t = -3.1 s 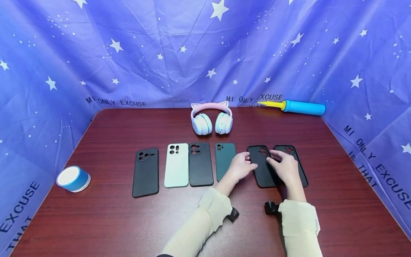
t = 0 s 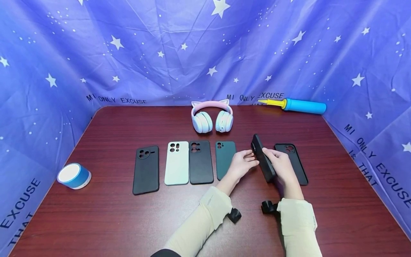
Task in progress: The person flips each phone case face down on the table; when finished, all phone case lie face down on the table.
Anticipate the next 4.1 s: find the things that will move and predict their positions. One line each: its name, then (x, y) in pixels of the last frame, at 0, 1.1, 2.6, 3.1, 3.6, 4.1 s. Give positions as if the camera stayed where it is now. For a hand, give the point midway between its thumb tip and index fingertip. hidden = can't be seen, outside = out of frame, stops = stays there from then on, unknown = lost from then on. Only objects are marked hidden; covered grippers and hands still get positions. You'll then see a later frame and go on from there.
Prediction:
black phone case with oval camera cutout: (264, 158) (261, 158) (255, 160) stops
left hand: (260, 156) (256, 154) (253, 154) (257, 151) (276, 154) (283, 163)
right hand: (267, 149) (274, 150) (267, 153) (284, 150) (303, 153) (299, 156)

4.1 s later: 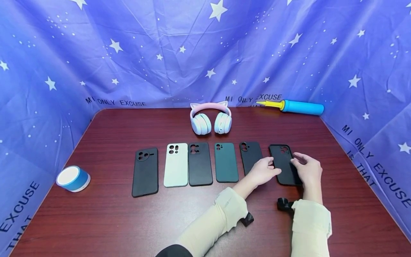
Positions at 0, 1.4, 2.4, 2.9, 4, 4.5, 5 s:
black phone case with square camera cutout: (285, 164) (279, 158) (278, 156) (279, 155) (279, 155) (282, 156) (282, 157)
left hand: (282, 164) (273, 154) (276, 151) (277, 153) (279, 159) stops
right hand: (298, 156) (290, 152) (283, 149) (283, 149) (286, 152) (293, 152) (300, 152)

